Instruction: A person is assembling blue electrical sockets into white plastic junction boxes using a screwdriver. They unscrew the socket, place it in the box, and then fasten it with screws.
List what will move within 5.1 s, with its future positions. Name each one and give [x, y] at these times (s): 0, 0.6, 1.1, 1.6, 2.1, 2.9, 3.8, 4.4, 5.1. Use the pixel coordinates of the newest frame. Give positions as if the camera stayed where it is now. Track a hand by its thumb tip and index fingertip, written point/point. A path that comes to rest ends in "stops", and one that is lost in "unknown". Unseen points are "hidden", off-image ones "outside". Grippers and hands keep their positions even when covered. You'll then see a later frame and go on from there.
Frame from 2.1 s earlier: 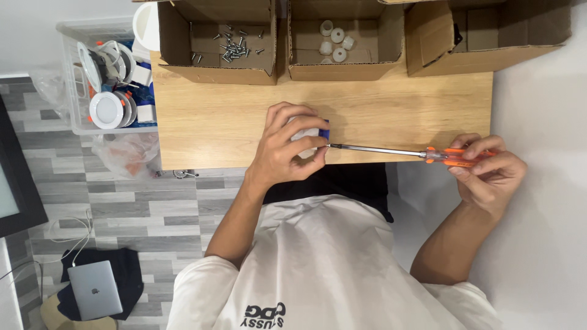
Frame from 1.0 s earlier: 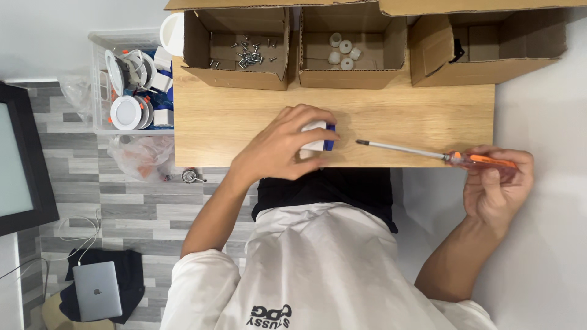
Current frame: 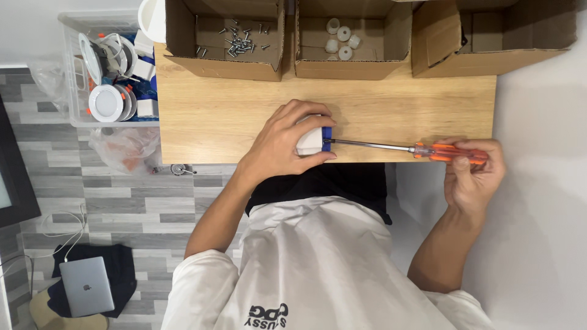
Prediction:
right hand: [461, 156]/[462, 148] [455, 146]/[443, 152] [435, 163]/[448, 154] [442, 152]/[439, 150] [444, 145]/[431, 147] [443, 150]/[438, 154] [436, 162]/[444, 153] [440, 160]/[446, 155] [433, 165]/[447, 154]

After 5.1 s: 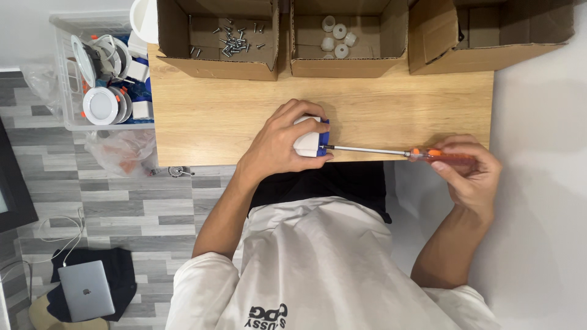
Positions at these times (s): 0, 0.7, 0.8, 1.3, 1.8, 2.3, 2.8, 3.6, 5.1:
orange-handled screwdriver: [405, 153] [404, 158] [404, 156] [406, 157] [421, 152] [431, 139] [418, 116] [389, 103] [391, 101]
white plastic junction box: [306, 138] [306, 138] [306, 138] [306, 140] [309, 143] [310, 143] [310, 143] [314, 137] [255, 110]
blue socket with flip lid: [324, 138] [323, 138] [323, 138] [323, 140] [328, 141] [332, 143] [332, 143] [331, 140] [341, 138]
small silver screw: [324, 147] [323, 146] [323, 147] [323, 146] [334, 135] hidden hidden hidden hidden
left hand: [334, 155]/[326, 131] [334, 154]/[324, 131] [334, 154]/[324, 131] [334, 155]/[324, 132] [339, 163]/[335, 123] [302, 112]/[312, 122] [298, 96]/[277, 102] [318, 124]/[328, 119] [341, 162]/[345, 136]
right hand: [433, 163]/[446, 152] [440, 160]/[440, 153] [437, 167]/[445, 159] [445, 169]/[460, 172] [463, 176]/[489, 185] [475, 167]/[495, 176] [456, 140]/[468, 138] [408, 125]/[406, 116] [341, 156]/[347, 118]

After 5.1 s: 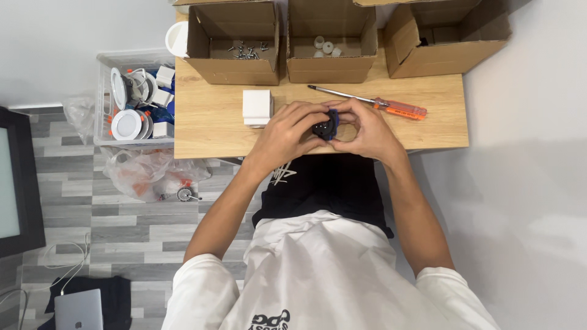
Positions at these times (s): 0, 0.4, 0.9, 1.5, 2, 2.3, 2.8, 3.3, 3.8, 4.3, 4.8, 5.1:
orange-handled screwdriver: [371, 101] [371, 101] [371, 101] [371, 101] [371, 101] [371, 101] [371, 101] [367, 109] [346, 167] [348, 170] [344, 173] [342, 174]
blue socket with flip lid: [328, 125] [331, 120] [327, 122] [333, 122] [334, 119] [333, 120] [331, 128] [316, 112] stops
black rubber gasket: hidden [329, 120] hidden hidden hidden [451, 45] stops
left hand: [329, 143]/[330, 117] [327, 133]/[325, 132] [321, 105]/[320, 107] outside/[469, 4] outside [443, 20]/[435, 19] [322, 109]/[340, 108] [299, 90]/[321, 93] [304, 92]/[318, 95] [309, 93]/[319, 94] stops
right hand: [330, 143]/[333, 109] [328, 143]/[332, 101] [329, 142]/[328, 106] [338, 138]/[333, 106] [338, 137]/[335, 102] [333, 137]/[338, 102] [326, 146]/[331, 105] [373, 114]/[372, 103] [349, 179]/[346, 159] [350, 182]/[348, 161] [350, 187]/[345, 164] [344, 190]/[341, 167]

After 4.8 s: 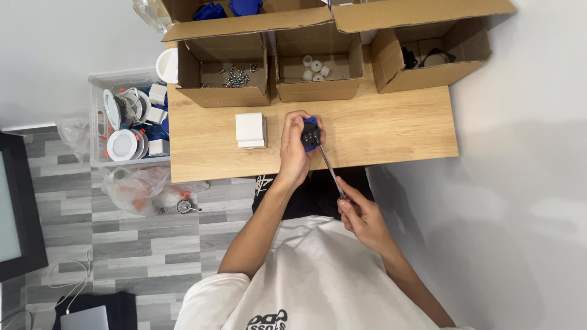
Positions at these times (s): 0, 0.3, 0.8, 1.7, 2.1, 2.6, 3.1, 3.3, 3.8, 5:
orange-handled screwdriver: [339, 187] [336, 189] [343, 182] [332, 188] [332, 190] [336, 191] [328, 200] stops
right hand: [345, 202]/[339, 180] [340, 205]/[335, 183] [343, 198]/[341, 177] [341, 201]/[330, 180] [341, 202]/[331, 182] [338, 202]/[332, 178] [339, 200]/[321, 182] [339, 200]/[320, 181] [334, 201]/[322, 181] [331, 202]/[313, 194]

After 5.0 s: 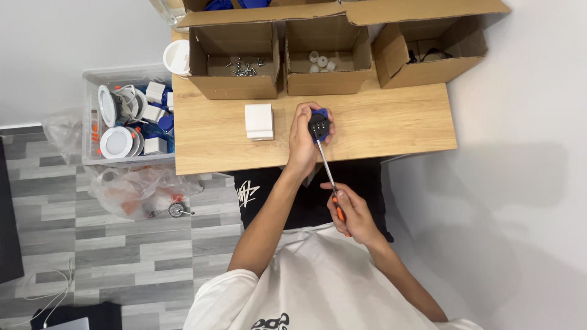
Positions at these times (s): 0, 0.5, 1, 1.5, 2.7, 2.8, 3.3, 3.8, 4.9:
orange-handled screwdriver: [334, 189] [373, 165] [386, 111] stops
blue socket with flip lid: [319, 125] [313, 120] [313, 118] [315, 117] [329, 105] [328, 105] [326, 108] [323, 117] [332, 111]
left hand: [308, 109]/[318, 109] [299, 104]/[314, 104] [297, 107]/[315, 102] [299, 110]/[317, 102] [333, 118]/[319, 91] [329, 118]/[319, 89] [332, 121]/[317, 90] [308, 92]/[315, 103] [338, 122]/[328, 90]
right hand: [341, 192]/[323, 185] [378, 177]/[368, 168] [386, 116]/[385, 107] [381, 109]/[382, 101] [344, 116]/[342, 101] [340, 118]/[340, 102] [336, 123]/[335, 95] [337, 132]/[333, 108] [342, 128]/[340, 101]

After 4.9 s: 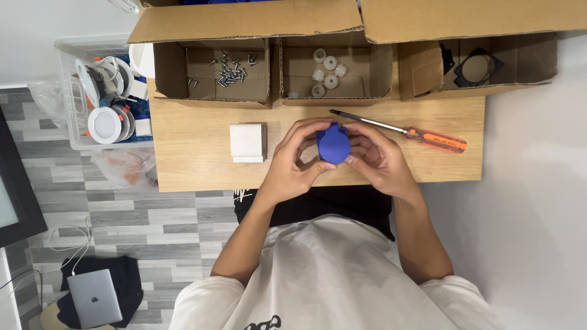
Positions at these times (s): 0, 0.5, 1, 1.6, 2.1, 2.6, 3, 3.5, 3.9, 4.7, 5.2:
blue socket with flip lid: [334, 144] [323, 150] [327, 146] [330, 148] [323, 152] [329, 146] [329, 148] [335, 149] [338, 150] [333, 148] [331, 146]
left hand: [339, 165]/[329, 122] [303, 122]/[312, 139] [331, 162]/[323, 130] [335, 171]/[324, 132] [301, 126]/[309, 142] [334, 168]/[323, 131] [333, 169]/[322, 132] [339, 172]/[326, 129] [334, 163]/[334, 132] [342, 171]/[330, 127] [334, 160]/[327, 141]
right hand: [345, 160]/[345, 125] [339, 166]/[335, 138] [341, 164]/[339, 129] [342, 164]/[340, 130] [339, 169]/[334, 139] [342, 163]/[339, 130] [343, 163]/[340, 130] [344, 162]/[344, 134] [344, 163]/[353, 146] [339, 169]/[346, 136] [347, 153]/[340, 131]

